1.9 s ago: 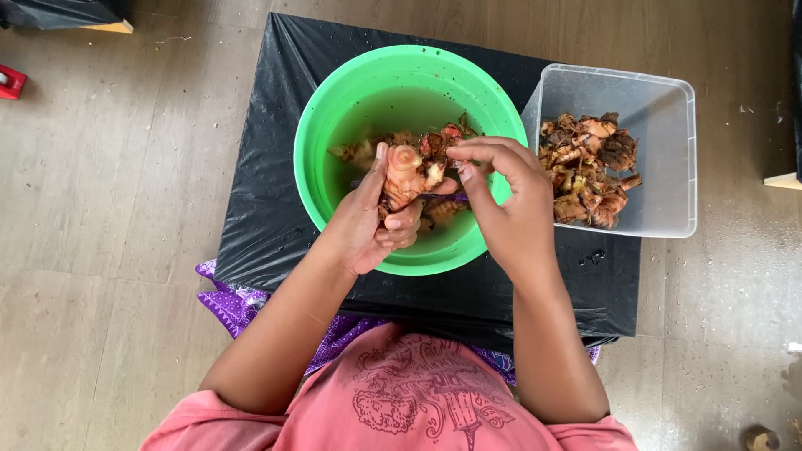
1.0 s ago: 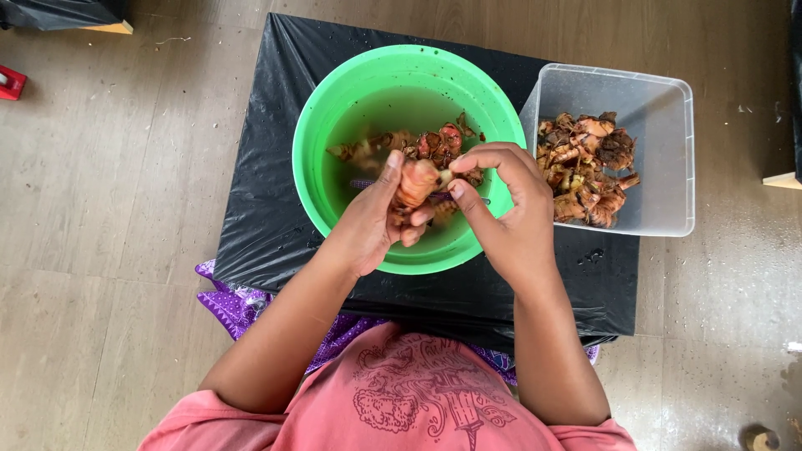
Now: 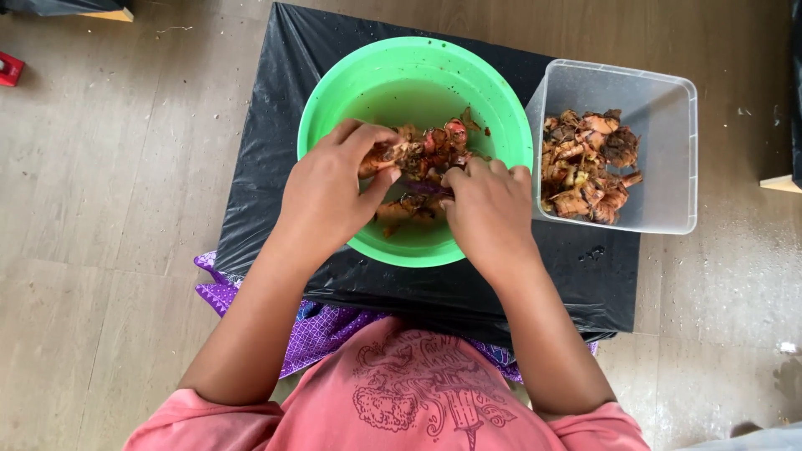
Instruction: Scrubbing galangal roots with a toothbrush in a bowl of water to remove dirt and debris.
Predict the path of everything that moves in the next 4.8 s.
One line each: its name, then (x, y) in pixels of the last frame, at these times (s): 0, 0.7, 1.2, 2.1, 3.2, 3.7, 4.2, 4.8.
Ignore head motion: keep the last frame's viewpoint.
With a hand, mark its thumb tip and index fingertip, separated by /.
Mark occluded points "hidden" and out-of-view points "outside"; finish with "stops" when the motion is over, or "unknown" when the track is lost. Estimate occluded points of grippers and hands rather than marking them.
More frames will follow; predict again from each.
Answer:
purple toothbrush: (434, 189) (449, 158) (454, 159) (469, 173) (467, 175) (470, 180) (428, 206) (461, 175)
stubby pinkish galangal root: (388, 155) (387, 160) (386, 163) (405, 159) (407, 165) (405, 165) (395, 170) (393, 157)
left hand: (394, 179)/(393, 144) (388, 199)/(378, 169) (391, 185)/(399, 153) (414, 183)/(411, 121) (413, 193)/(405, 103) (398, 179)/(393, 152) (392, 195)/(384, 100) (397, 180)/(382, 93)
right hand: (447, 209)/(450, 190) (476, 176)/(479, 174) (495, 182)/(488, 175) (499, 200)/(485, 184) (495, 200)/(480, 185) (494, 208)/(479, 195) (454, 223)/(447, 208) (483, 207)/(490, 189)

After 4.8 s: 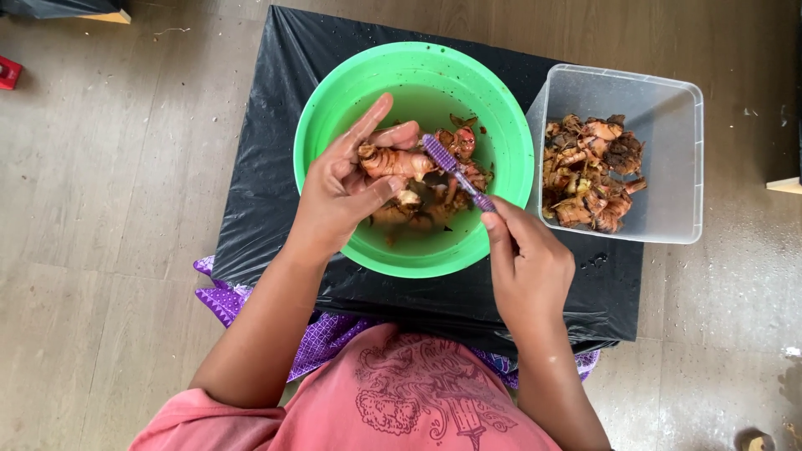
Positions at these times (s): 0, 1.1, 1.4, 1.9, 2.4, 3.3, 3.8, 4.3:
purple toothbrush: (466, 184) (462, 175) (467, 173) (459, 183) (459, 204) (463, 188) stops
stubby pinkish galangal root: (397, 165) (397, 163) (402, 165) (403, 169) (396, 167) (423, 212) (395, 184) (424, 199)
left hand: (401, 189)/(388, 101) (404, 192)/(380, 109) (409, 195)/(389, 107) (406, 197)/(386, 105) (394, 172)/(364, 84) (425, 196)/(453, 171) (393, 164)/(417, 124) (414, 193)/(461, 150)
right hand: (487, 217)/(495, 198) (481, 213)/(486, 194) (488, 208)/(495, 191) (481, 219)/(485, 200) (481, 236)/(482, 215) (444, 202)/(454, 194) (488, 204)/(482, 188) (445, 201)/(450, 203)

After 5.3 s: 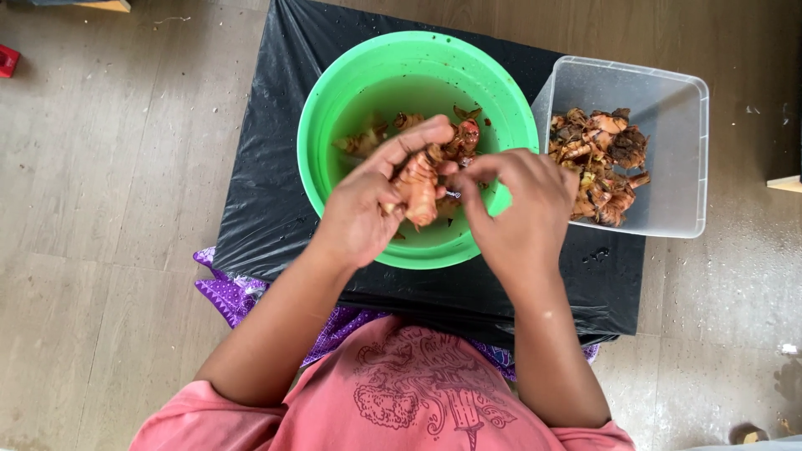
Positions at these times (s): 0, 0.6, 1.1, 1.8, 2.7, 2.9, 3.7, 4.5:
purple toothbrush: (459, 195) (460, 175) (440, 197) (488, 157) (471, 173) (461, 204) (470, 180) (451, 175)
stubby pinkish galangal root: (419, 187) (394, 167) (399, 160) (408, 148) (412, 183) (403, 175) (414, 183) (433, 199)
left hand: (396, 198)/(445, 126) (377, 184)/(424, 156) (382, 184)/(402, 171) (399, 152)/(395, 86) (412, 157)/(439, 116) (400, 143)/(421, 119) (413, 154)/(426, 146) (437, 189)/(457, 160)
right hand: (462, 177)/(469, 170) (495, 177)/(495, 177) (455, 209)/(460, 204) (513, 197)/(510, 189) (494, 200)/(484, 188) (476, 223)/(467, 199) (490, 202)/(482, 182) (457, 189)/(462, 184)

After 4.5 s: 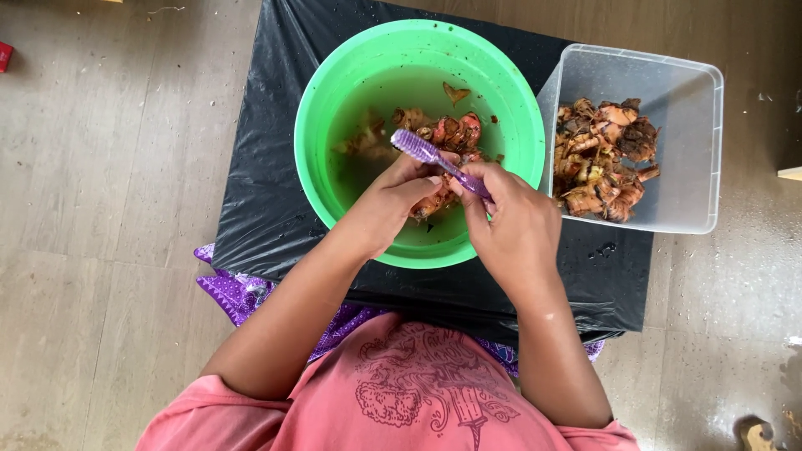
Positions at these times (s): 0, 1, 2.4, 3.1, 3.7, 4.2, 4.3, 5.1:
purple toothbrush: (454, 170) (475, 146) (476, 181) (482, 192) (471, 189) (479, 169) (473, 186) (495, 161)
stubby pinkish galangal root: (435, 194) (418, 159) (415, 153) (412, 151) (419, 171) (407, 182) (405, 183) (417, 166)
left hand: (439, 184)/(459, 154) (412, 157)/(425, 113) (408, 164)/(423, 117) (405, 167)/(426, 126) (411, 178)/(440, 134) (393, 176)/(429, 139) (394, 172)/(437, 133) (401, 135)/(433, 129)
right hand: (459, 185)/(465, 179) (477, 172)/(488, 164) (498, 204)/(489, 183) (498, 210)/(488, 191) (483, 203)/(477, 186) (495, 193)/(489, 172) (489, 203)/(481, 182) (504, 187)/(510, 174)

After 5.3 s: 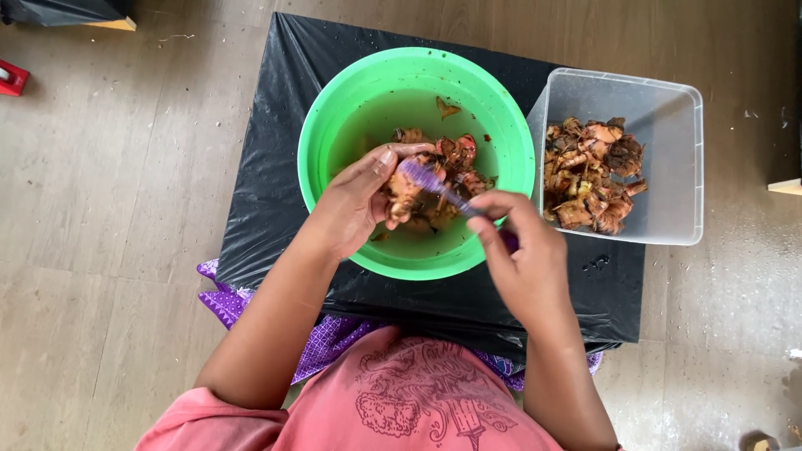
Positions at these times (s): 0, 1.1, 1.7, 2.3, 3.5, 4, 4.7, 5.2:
purple toothbrush: (459, 203) (453, 208) (476, 193) (542, 204) (467, 227) stops
stubby pinkish galangal root: (410, 188) (412, 157) (400, 164) (384, 164) (390, 127) (398, 137) stops
left hand: (393, 152)/(421, 146) (388, 149)/(396, 125) (371, 136)/(378, 137) (380, 182)/(376, 158) (380, 132)/(380, 111) (390, 144)/(385, 122) stops
right hand: (472, 216)/(476, 203) (467, 225)/(471, 213) (494, 216)/(496, 206) (553, 223)/(559, 213) (486, 243)/(490, 239) stops

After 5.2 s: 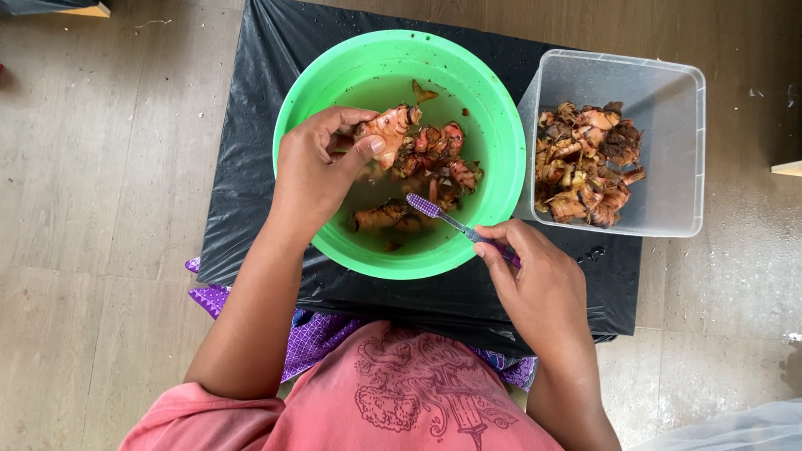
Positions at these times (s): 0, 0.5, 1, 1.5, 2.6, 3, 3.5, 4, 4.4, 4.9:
purple toothbrush: (460, 227) (460, 226) (474, 225) (475, 226) (483, 218) (494, 203) (475, 215) (482, 219) (464, 221) (453, 208)
stubby pinkish galangal root: (387, 134) (395, 140) (598, 151) stops
branched galangal root with pale shoot: hidden hidden (365, 164) hidden (369, 149) (391, 161) (389, 155) (406, 162) (409, 159) (421, 181)
left hand: (381, 142)/(374, 118) (390, 145)/(382, 120) (585, 146)/(598, 127) (575, 116)/(599, 90) (351, 178)/(359, 123) (384, 194)/(383, 126) (401, 185)/(380, 120) (416, 176)/(393, 94) (424, 177)/(413, 111) (420, 209)/(435, 152)
right hand: (479, 244)/(483, 237) (479, 243)/(481, 236) (490, 242)/(491, 229) (493, 245)/(494, 227) (495, 237)/(497, 226) (508, 233)/(514, 211) (496, 231)/(482, 216) (508, 236)/(494, 220) (471, 194)/(487, 174) (448, 192)/(462, 186)

